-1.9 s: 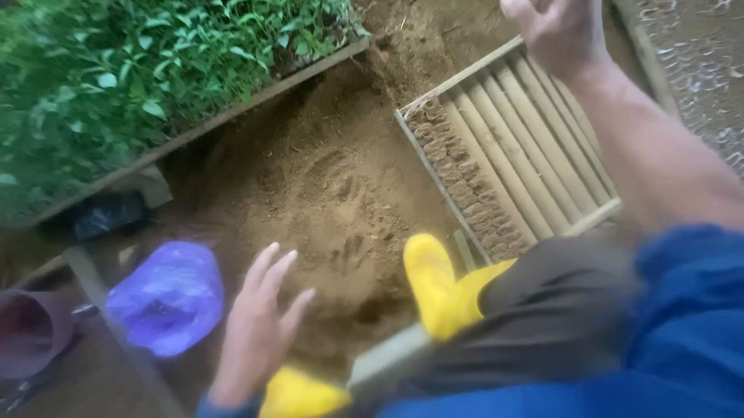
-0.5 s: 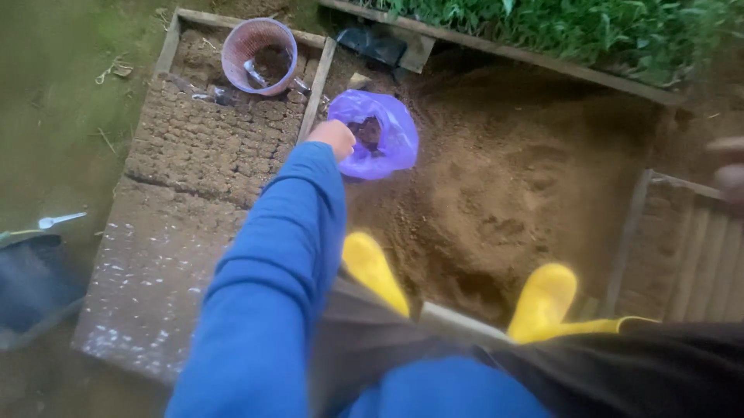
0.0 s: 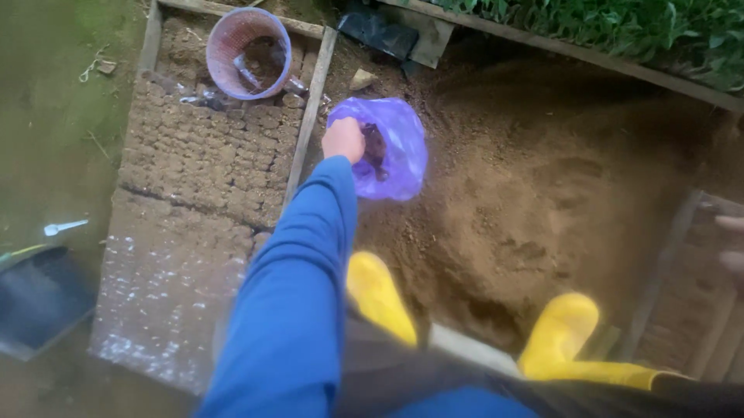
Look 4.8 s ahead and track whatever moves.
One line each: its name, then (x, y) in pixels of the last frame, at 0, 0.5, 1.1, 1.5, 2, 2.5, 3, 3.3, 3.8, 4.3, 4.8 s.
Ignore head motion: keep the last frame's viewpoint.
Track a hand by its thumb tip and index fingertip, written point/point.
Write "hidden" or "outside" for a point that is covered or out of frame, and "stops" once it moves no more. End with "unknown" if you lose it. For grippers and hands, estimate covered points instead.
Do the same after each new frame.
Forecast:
small clear plastic seedling bag: hidden hidden (476, 174) (556, 219) (558, 213) (565, 227) (589, 207) (582, 203) (580, 211) (583, 210) (575, 205)
left hand: (360, 136)/(357, 133) (356, 127)/(351, 132) (455, 173)/(458, 168) (542, 214)/(536, 216) (546, 223)/(543, 208) (558, 229)/(554, 227) (550, 202)/(549, 195) (568, 224)/(563, 207) (572, 232)/(579, 217) (571, 221)/(570, 207) (567, 215)/(569, 209)

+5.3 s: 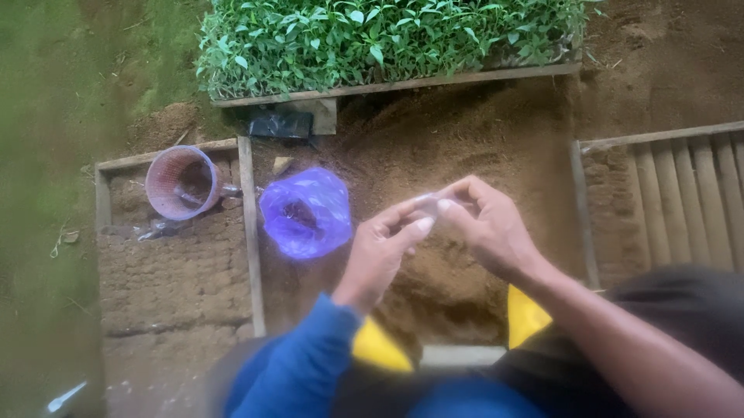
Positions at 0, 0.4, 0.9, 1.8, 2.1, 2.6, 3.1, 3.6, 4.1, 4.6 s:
small clear plastic seedling bag: (427, 206) (425, 202) (424, 201) (377, 183) (362, 181) (366, 182) (392, 211) (416, 232) stops
left hand: (429, 223)/(429, 197) (430, 227)/(427, 194) (423, 226)/(422, 197) (381, 209)/(375, 183) (369, 210)/(364, 184) (375, 215)/(368, 185) (400, 247)/(396, 215) (415, 262)/(419, 236) (420, 265)/(423, 236) (413, 262)/(420, 237)
right hand: (440, 210)/(438, 201) (439, 210)/(434, 205) (435, 209)/(430, 204) (429, 210)/(428, 198) (407, 270)/(395, 250) (429, 280)/(428, 272) (442, 198)/(435, 208) (441, 154)/(429, 183) (426, 177)/(419, 209) (418, 193)/(413, 221)

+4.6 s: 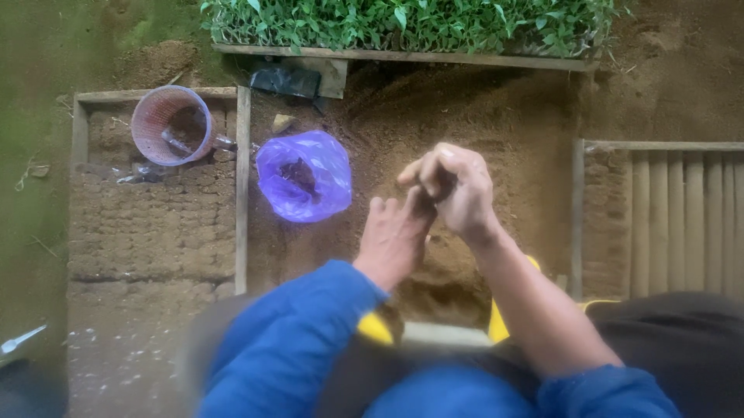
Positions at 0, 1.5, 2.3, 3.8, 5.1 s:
small clear plastic seedling bag: (425, 201) (413, 174) (405, 178) (410, 174) (425, 198)
left hand: (417, 234)/(428, 209) (425, 197)/(417, 159) (422, 193)/(425, 167) (423, 193)/(425, 161) (446, 221)/(445, 207)
right hand: (444, 158)/(433, 187) (410, 188)/(408, 174) (440, 185)/(396, 173) (442, 196)/(436, 203) (462, 141)/(432, 188)

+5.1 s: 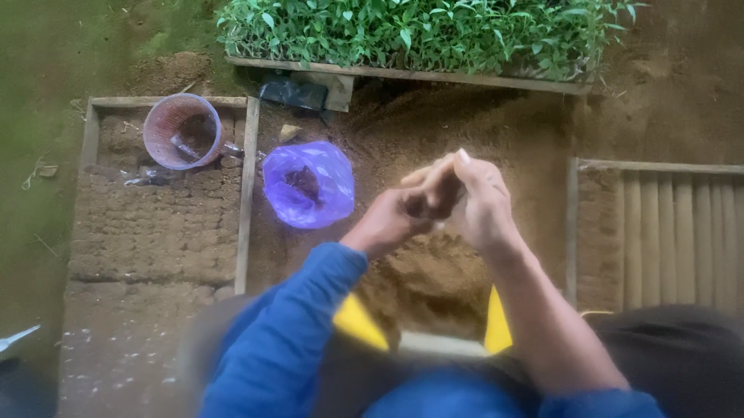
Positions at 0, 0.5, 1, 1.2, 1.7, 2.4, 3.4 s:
small clear plastic seedling bag: (423, 206) (435, 191) (435, 198) (431, 200) (428, 203) (437, 205) (715, 264)
left hand: (443, 228)/(443, 215) (447, 213)/(454, 195) (453, 216)/(457, 195) (443, 218)/(451, 198) (437, 219)/(452, 199) (445, 226)/(451, 155) (414, 219)/(406, 175)
right hand: (459, 151)/(430, 194) (467, 209)/(437, 176) (472, 230)/(432, 192) (476, 231)/(430, 196) (486, 220)/(427, 201) (442, 230)/(444, 199) (718, 269)/(717, 270)

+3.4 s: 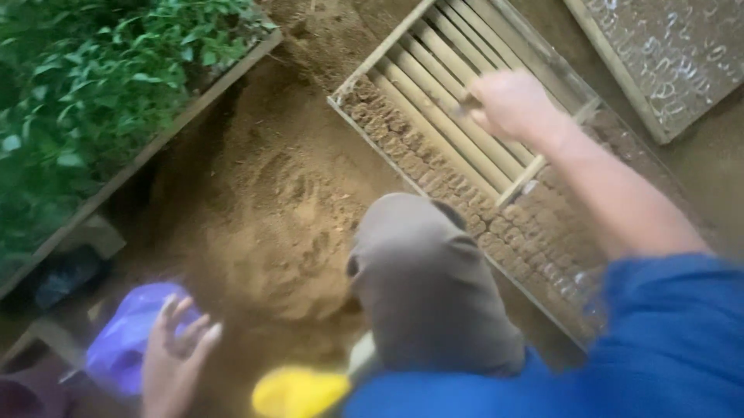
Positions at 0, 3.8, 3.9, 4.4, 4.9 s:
small clear plastic seedling bag: hidden hidden hidden (89, 361) (120, 332)
left hand: (214, 332)/(175, 298) (132, 355)/(142, 355) (128, 357)/(136, 359) (79, 373)/(89, 375) (113, 376)/(117, 360)
right hand: (468, 111)/(470, 110) (284, 322)/(228, 247) (259, 256)/(235, 243) (232, 300)/(208, 280) (146, 347)/(144, 331)

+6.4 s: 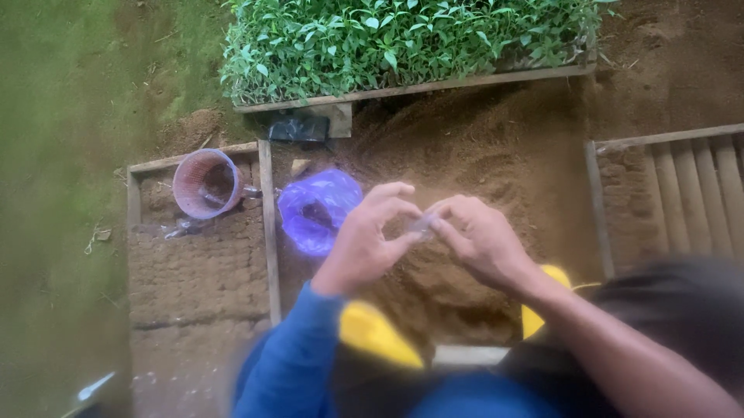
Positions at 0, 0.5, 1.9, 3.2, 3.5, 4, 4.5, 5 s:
small clear plastic seedling bag: (423, 224) (424, 212) (389, 207) (423, 229) (431, 226) (426, 226) (418, 223) (415, 220)
left hand: (420, 236)/(422, 217) (416, 225)/(413, 221) (385, 234)/(385, 205) (414, 253)/(424, 234) (419, 257)/(427, 235) (420, 259)/(428, 241) (410, 249)/(420, 230) (403, 250)/(412, 231)
right hand: (431, 225)/(432, 228) (437, 222)/(435, 222) (460, 285)/(444, 262) (467, 165)/(453, 178) (438, 163)/(426, 189) (428, 177)/(423, 208) (437, 196)/(415, 206) (428, 220)/(411, 219)

